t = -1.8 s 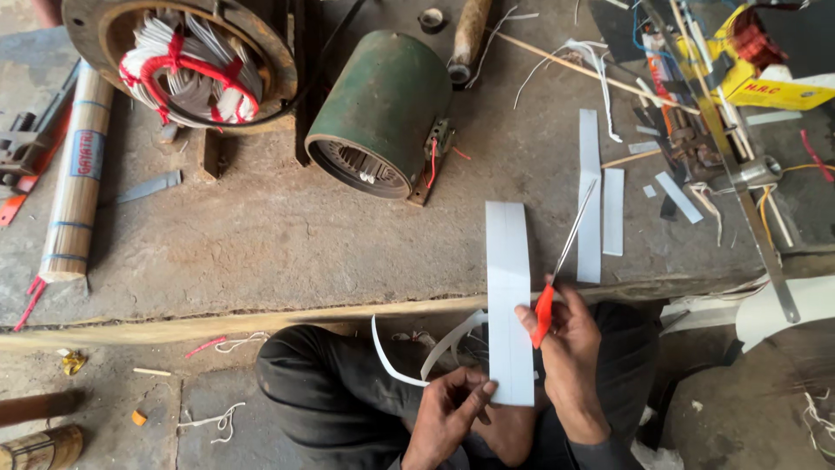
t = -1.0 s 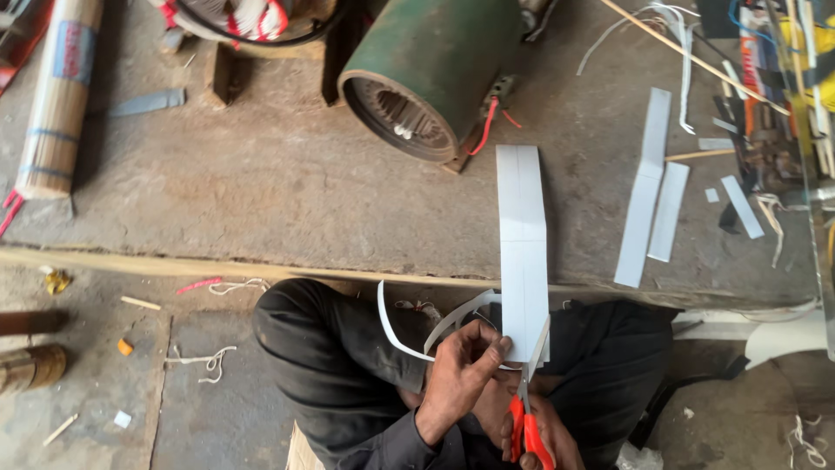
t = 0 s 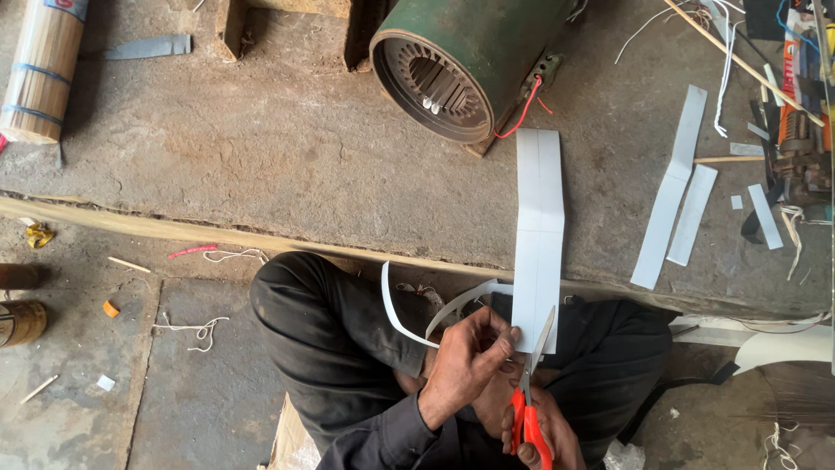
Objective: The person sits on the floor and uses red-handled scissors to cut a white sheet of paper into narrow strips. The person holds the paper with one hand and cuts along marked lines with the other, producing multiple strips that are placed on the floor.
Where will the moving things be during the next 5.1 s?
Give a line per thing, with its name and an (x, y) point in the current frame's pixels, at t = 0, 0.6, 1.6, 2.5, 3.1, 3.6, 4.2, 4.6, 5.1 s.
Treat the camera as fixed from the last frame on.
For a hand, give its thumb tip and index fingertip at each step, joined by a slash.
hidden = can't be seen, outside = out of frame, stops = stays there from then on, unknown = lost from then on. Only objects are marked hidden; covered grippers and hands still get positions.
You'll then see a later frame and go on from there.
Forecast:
white paper strip with marked lines: (539, 242) (540, 243) (543, 245) (550, 256) (553, 261) (551, 261) (553, 266) (558, 273) (555, 274)
left hand: (514, 334)/(509, 339) (516, 336)/(510, 341) (518, 338)/(511, 344) (524, 331)/(521, 335) (528, 335)/(524, 341) (526, 336)/(524, 341) (527, 342)/(524, 349) (531, 348)/(527, 356) (529, 345)/(521, 329)
right hand: (519, 437)/(516, 381) (517, 442)/(518, 390) (512, 445)/(519, 391) (514, 444)/(523, 395) (531, 426)/(526, 398) (530, 427)/(530, 396) (520, 440)/(529, 396) (520, 437)/(531, 387) (527, 442)/(533, 386)

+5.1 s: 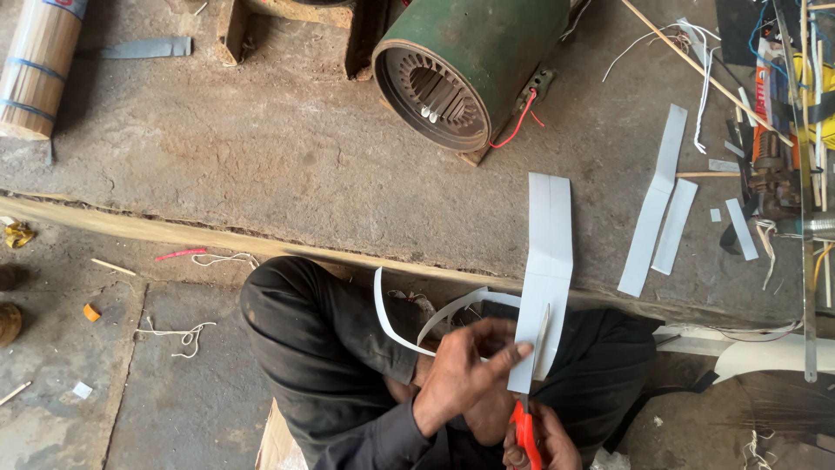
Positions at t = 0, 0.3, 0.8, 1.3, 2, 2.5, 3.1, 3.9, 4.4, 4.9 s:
red-handled scissors: (524, 406) (523, 411) (525, 417) (528, 418) (531, 418) (532, 426) (533, 437) (534, 440) (539, 446) (540, 446)
white paper strip with marked lines: (547, 281) (542, 288) (547, 292) (550, 298) (553, 300) (551, 303) (547, 309) (548, 310) stops
left hand: (522, 349)/(513, 334) (523, 326)/(522, 328) (527, 332)/(524, 335) (529, 337)/(524, 343) (530, 344)/(528, 349) (534, 340)/(534, 344) (532, 331)/(528, 335) (531, 333)/(527, 336) (534, 338)/(527, 343) (534, 343)/(527, 349)

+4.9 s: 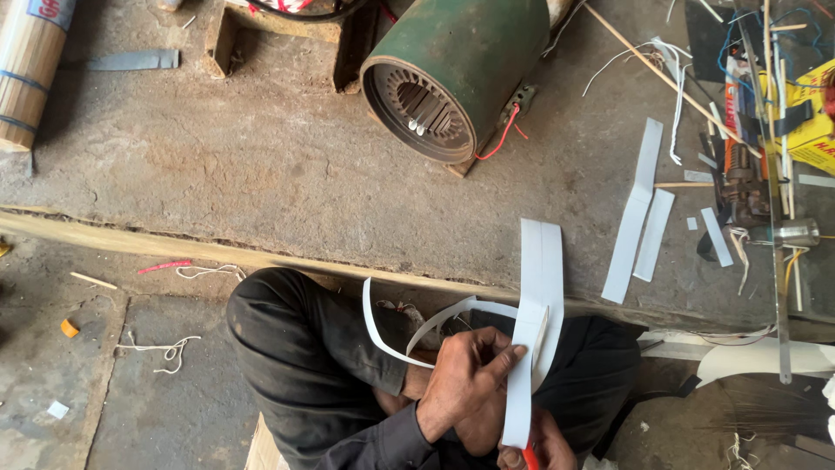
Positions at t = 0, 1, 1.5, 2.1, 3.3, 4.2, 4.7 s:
red-handled scissors: (530, 456) (529, 454) (530, 454) (532, 452) (522, 415) stops
white paper strip with marked lines: (536, 324) (536, 330) (538, 333) (541, 332) (544, 337) stops
left hand: (520, 352)/(514, 358) (521, 337)/(520, 338) (522, 342)/(519, 346) (524, 346)/(519, 355) (529, 341)/(530, 342) (529, 349)/(532, 350) (531, 342)/(527, 336)
right hand: (506, 442)/(514, 404) (504, 437)/(517, 396) (506, 446)/(515, 397) (516, 438)/(515, 392) (512, 434)/(524, 390) (517, 428)/(527, 385) (515, 424)/(526, 381)

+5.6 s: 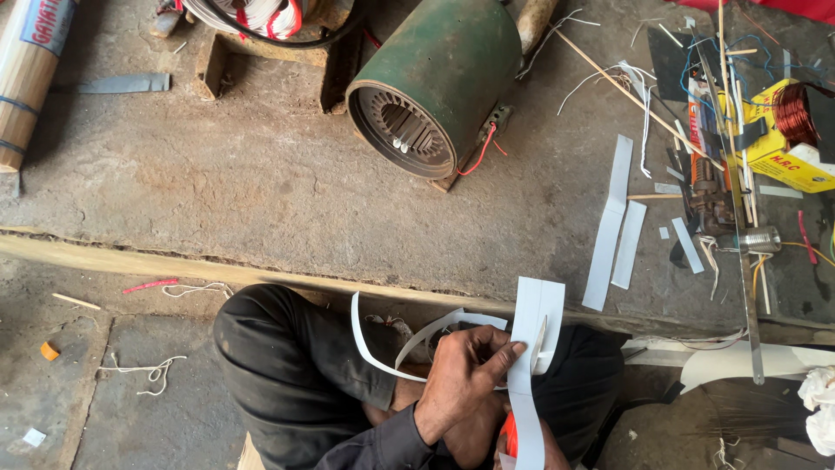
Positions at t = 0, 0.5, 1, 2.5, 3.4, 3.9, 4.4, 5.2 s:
red-handled scissors: (511, 431) (513, 429) (514, 430) (519, 428) (517, 422) (541, 365) (548, 356) (551, 351)
white paper strip with marked lines: (530, 358) (532, 360) (533, 364) (535, 375) (533, 379) (533, 384) (533, 389) (534, 393)
left hand: (518, 352)/(518, 352) (522, 357)/(519, 362) (524, 361)/(520, 368) (528, 354)/(524, 359) (528, 360)/(525, 368) (530, 365)/(526, 368) (531, 372)/(527, 372) (533, 379)/(529, 379)
right hand: (507, 436)/(518, 395) (509, 432)/(519, 391) (514, 435)/(515, 394) (509, 415)/(529, 380) (510, 418)/(525, 379) stops

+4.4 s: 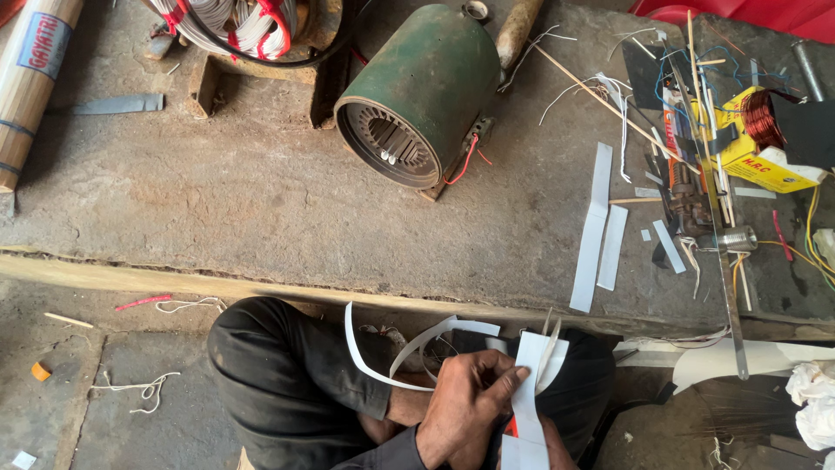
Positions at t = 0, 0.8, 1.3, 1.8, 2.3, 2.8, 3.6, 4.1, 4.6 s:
red-handled scissors: (543, 363) (546, 358) (542, 392) (563, 423) (528, 427) (447, 371) (474, 322) (486, 313) (476, 360)
white paper strip with marked lines: (526, 393) (528, 397) (523, 403) (482, 307) (466, 293) (456, 298) (441, 275) (497, 265) (475, 298)
left hand: (523, 376)/(520, 377) (525, 382)/(522, 383) (523, 386)/(519, 394) (479, 304)/(482, 309) (454, 277)/(461, 277) (399, 292)/(405, 285) (385, 306)/(388, 288) (479, 285)/(471, 255) (474, 290)/(488, 272)
right hand: (512, 429)/(521, 389) (514, 426)/(523, 387) (525, 419)/(535, 382) (547, 425)/(548, 410) (521, 426)/(518, 411) (447, 411)/(433, 372) (473, 384)/(465, 320) (487, 349)/(476, 308) (486, 388)/(464, 360)

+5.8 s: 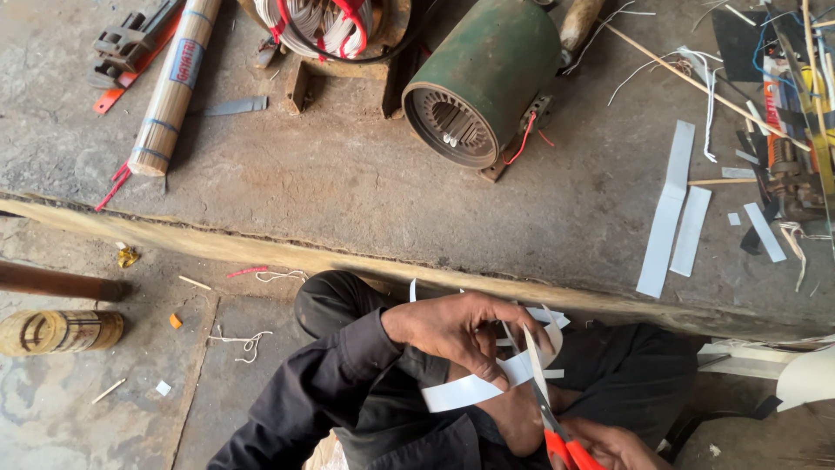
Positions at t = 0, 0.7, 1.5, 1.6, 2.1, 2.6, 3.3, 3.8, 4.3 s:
red-handled scissors: (547, 410) (548, 410) (551, 416) (552, 416) (552, 416) (556, 418) (555, 415) (558, 417) (628, 280)
white paper strip with marked lines: (497, 376) (483, 378) (486, 381) (486, 380) (486, 380) (484, 378) (485, 379) (483, 382) (453, 384)
right hand: (574, 438)/(554, 429) (576, 432)/(547, 425) (573, 435)/(542, 417) (571, 444)/(543, 416) (579, 444)/(548, 422) (582, 445)/(559, 431) (583, 448)/(557, 424) (588, 457)/(559, 427) (619, 327)/(639, 297)

